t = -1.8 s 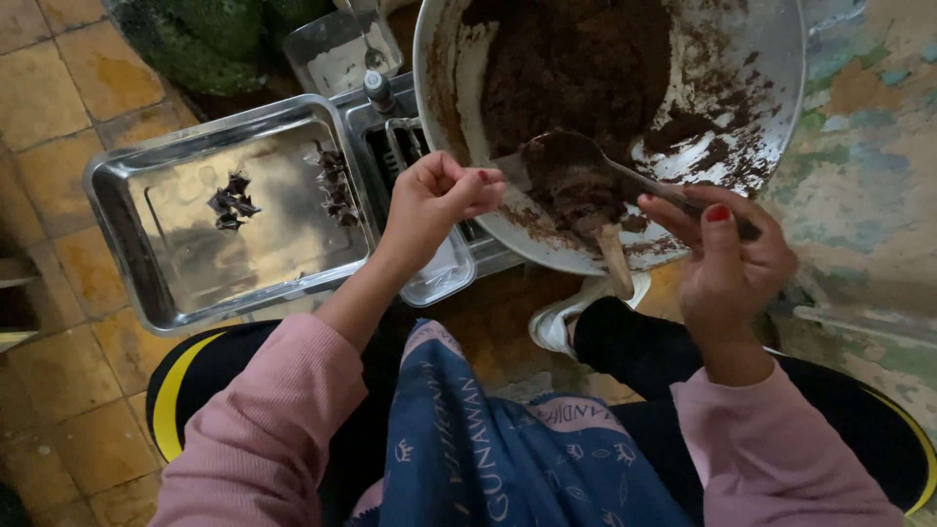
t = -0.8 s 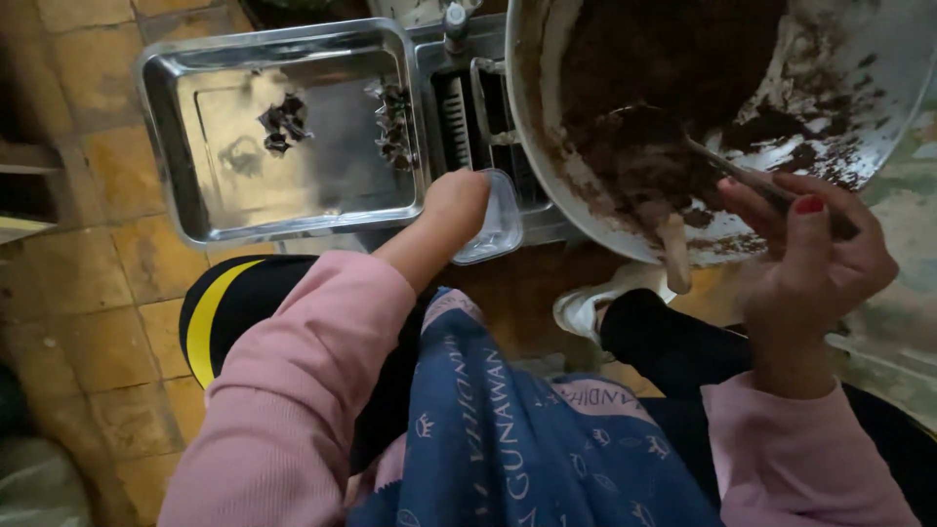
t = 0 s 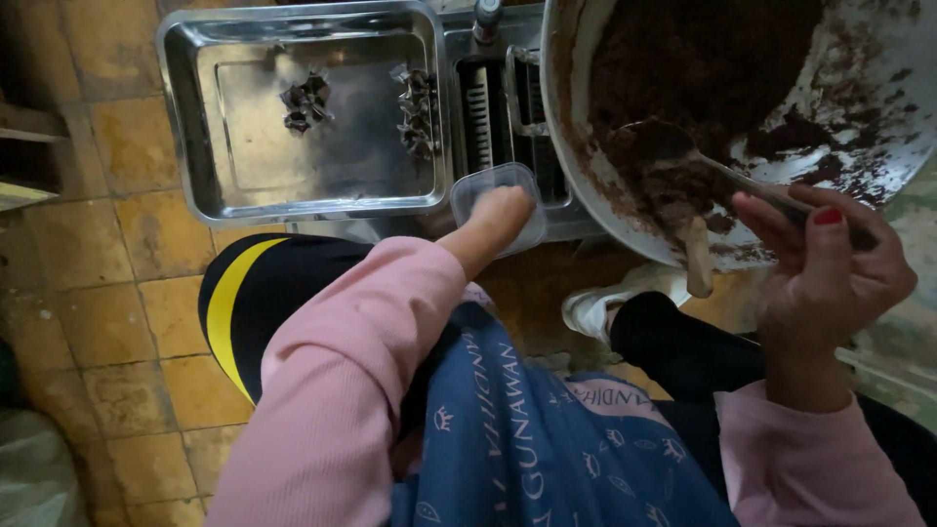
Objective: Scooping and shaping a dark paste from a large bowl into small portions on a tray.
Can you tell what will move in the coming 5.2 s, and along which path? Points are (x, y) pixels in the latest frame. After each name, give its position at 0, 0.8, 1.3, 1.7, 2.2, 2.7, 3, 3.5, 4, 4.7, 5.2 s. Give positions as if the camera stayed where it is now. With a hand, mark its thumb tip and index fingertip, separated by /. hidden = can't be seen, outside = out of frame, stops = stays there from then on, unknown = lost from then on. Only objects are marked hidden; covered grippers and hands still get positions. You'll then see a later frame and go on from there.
metal spoon: (720, 170) (693, 175) (689, 178) (688, 184) (683, 191) (669, 192) (660, 200) (650, 206) (662, 218) (667, 207) (664, 209)
left hand: (509, 211)/(518, 222) (518, 225)/(513, 201) (504, 195)/(508, 195) (492, 193)/(491, 190) (498, 242)/(504, 226) (500, 243)/(503, 221) (499, 203)/(507, 206) (505, 195)/(507, 201) (497, 185)/(494, 179) (513, 193)/(506, 189) (511, 204)/(504, 201)
right hand: (821, 206)/(793, 192) (785, 209)/(757, 196) (771, 210)/(741, 198) (774, 217)/(744, 207) (768, 222)/(738, 212) (751, 219)/(723, 212) (742, 227)/(713, 219) (728, 233)/(701, 221) (736, 246)/(706, 233) (747, 231)/(722, 221) (745, 234)/(718, 223)

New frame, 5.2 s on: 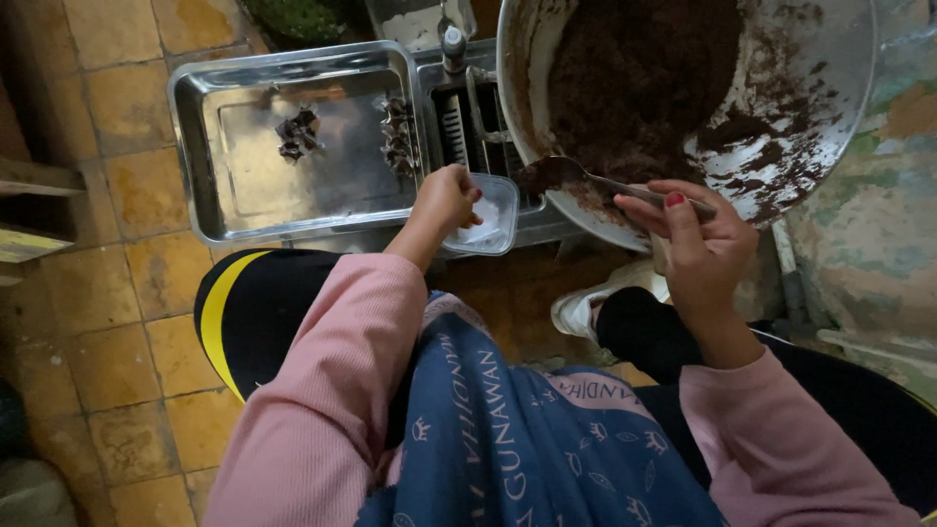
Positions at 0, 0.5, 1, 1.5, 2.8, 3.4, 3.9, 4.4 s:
metal spoon: (603, 181) (605, 182) (653, 162) (657, 163) (618, 171) (634, 172) (607, 177) (609, 172)
clear plastic wrapper for a paste portion: hidden (501, 192) (564, 172) (571, 159) (571, 151) (570, 147) (553, 141) (548, 131)
left hand: (485, 208)/(479, 207) (501, 181)/(503, 186) (549, 164)/(563, 150) (560, 157)/(572, 127) (562, 159)/(574, 130) (549, 145)/(557, 121) (538, 140)/(549, 118) (539, 140)/(551, 113)
right hand: (672, 194)/(651, 189) (673, 193)/(652, 188) (724, 200)/(697, 189) (719, 219)/(696, 201) (643, 256)/(625, 229) (658, 266)/(648, 236) (633, 264)/(611, 234) (650, 259)/(627, 235)

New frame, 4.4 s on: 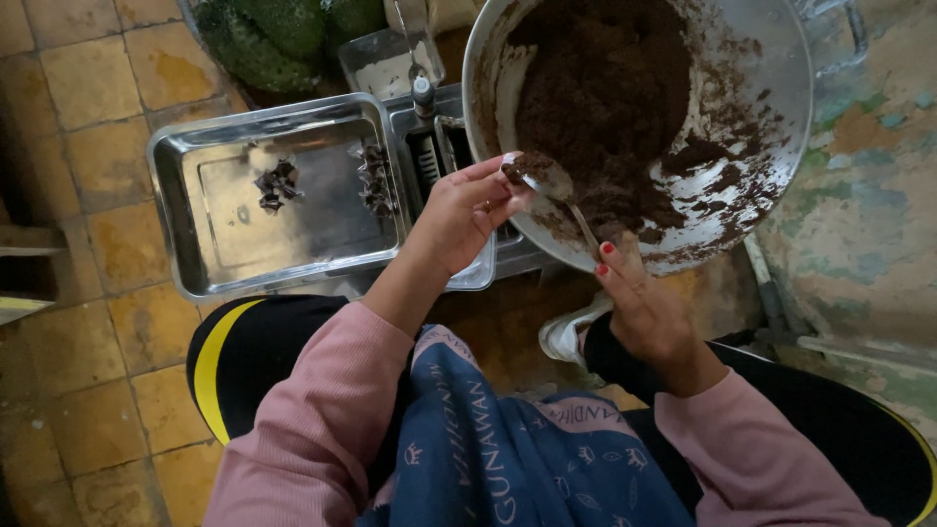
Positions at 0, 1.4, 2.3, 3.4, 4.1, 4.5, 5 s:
metal spoon: (575, 214) (658, 174) (643, 197) (638, 219) (641, 225) stops
clear plastic wrapper for a paste portion: (517, 176) (536, 174) (532, 179) (543, 181) (580, 212) (581, 232) (593, 238)
left hand: (508, 185)/(518, 158) (521, 194)/(525, 147) (519, 197)/(528, 145) (538, 221)/(540, 151) (569, 245)/(578, 173) (581, 251)/(591, 192) (586, 253)/(597, 206)
right hand: (622, 294)/(597, 273) (690, 245)/(681, 222) (661, 287)/(657, 255) (653, 247)/(645, 229) (575, 295)/(566, 266) (585, 268)/(590, 242) (593, 256)/(610, 222)

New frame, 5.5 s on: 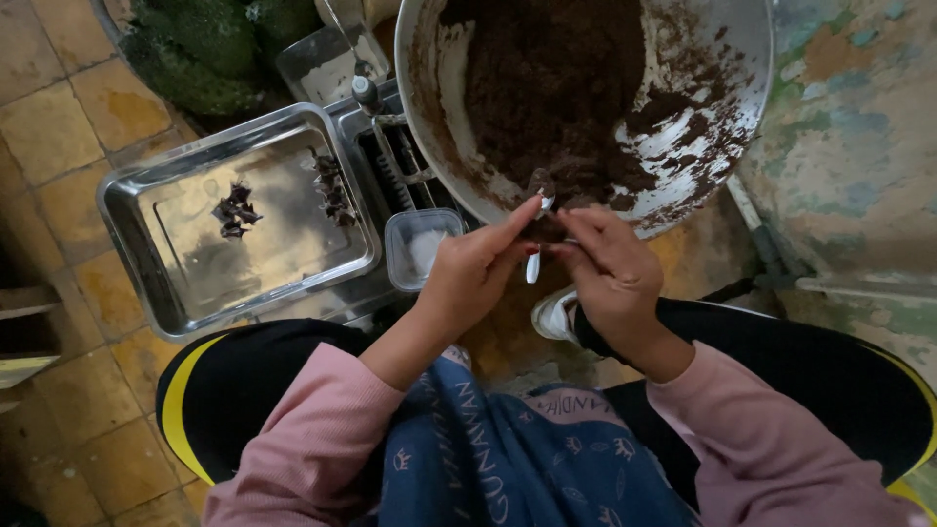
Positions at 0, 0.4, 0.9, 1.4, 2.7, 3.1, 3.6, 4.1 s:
clear plastic wrapper for a paste portion: (545, 230) (551, 227) (551, 230) (550, 229) (557, 250) (552, 247) stops
left hand: (529, 248)/(533, 198) (535, 255)/(546, 206) (539, 257)/(521, 178) (538, 259)/(514, 180) (529, 257)/(547, 239) (520, 247)/(539, 231) stops
right hand: (543, 241)/(563, 210) (547, 244)/(570, 202) (551, 249)/(569, 200) (588, 234)/(575, 193) (575, 228)/(558, 203) (577, 234)/(559, 217) (572, 233)/(560, 225) (568, 242)/(562, 232)

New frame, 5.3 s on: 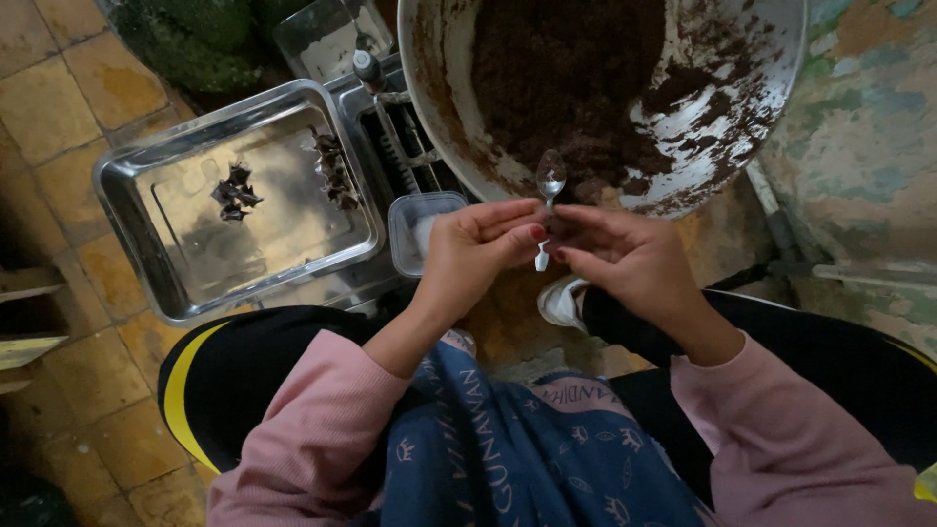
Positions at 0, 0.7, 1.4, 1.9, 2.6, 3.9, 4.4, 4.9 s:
clear plastic wrapper for a paste portion: (556, 227) (559, 229) (567, 233) (559, 249) (557, 246) (569, 231) (561, 221) (560, 226)
left hand: (536, 228)/(533, 199) (541, 227)/(541, 209) (550, 240)/(545, 214) (553, 248)/(539, 229) (553, 249)/(538, 227) (555, 242)/(558, 220) (537, 222)/(534, 209) (548, 236)/(538, 211)
right hand: (560, 255)/(560, 208) (559, 245)/(561, 211) (564, 238)/(568, 208) (559, 262)/(558, 237) (565, 252)/(561, 225) (551, 244)/(559, 201) (568, 270)/(583, 192) (574, 262)/(576, 217)

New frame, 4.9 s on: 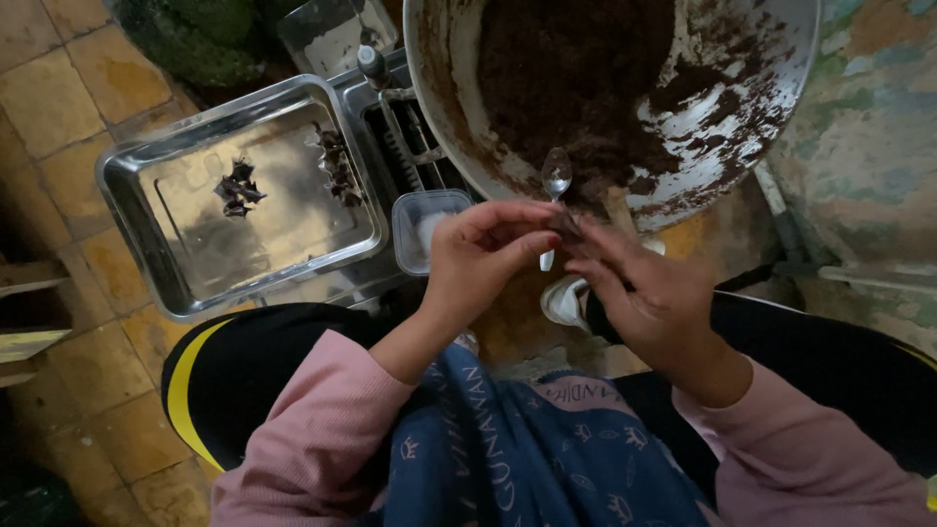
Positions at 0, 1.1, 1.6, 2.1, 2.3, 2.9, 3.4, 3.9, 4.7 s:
left hand: (556, 238)/(546, 213) (550, 236)/(546, 191) (556, 239)/(572, 212) (558, 245)/(572, 221) (553, 245)/(564, 217) (557, 247)/(572, 227) (560, 251)/(565, 216) (559, 249)/(562, 227) (548, 236)/(538, 183)
right hand: (582, 265)/(585, 220) (606, 232)/(588, 220) (585, 247)/(573, 222) (598, 235)/(581, 223) (601, 237)/(584, 223) (598, 236)/(583, 221) (604, 237)/(588, 224) (597, 236)/(583, 222) (566, 291)/(576, 220)

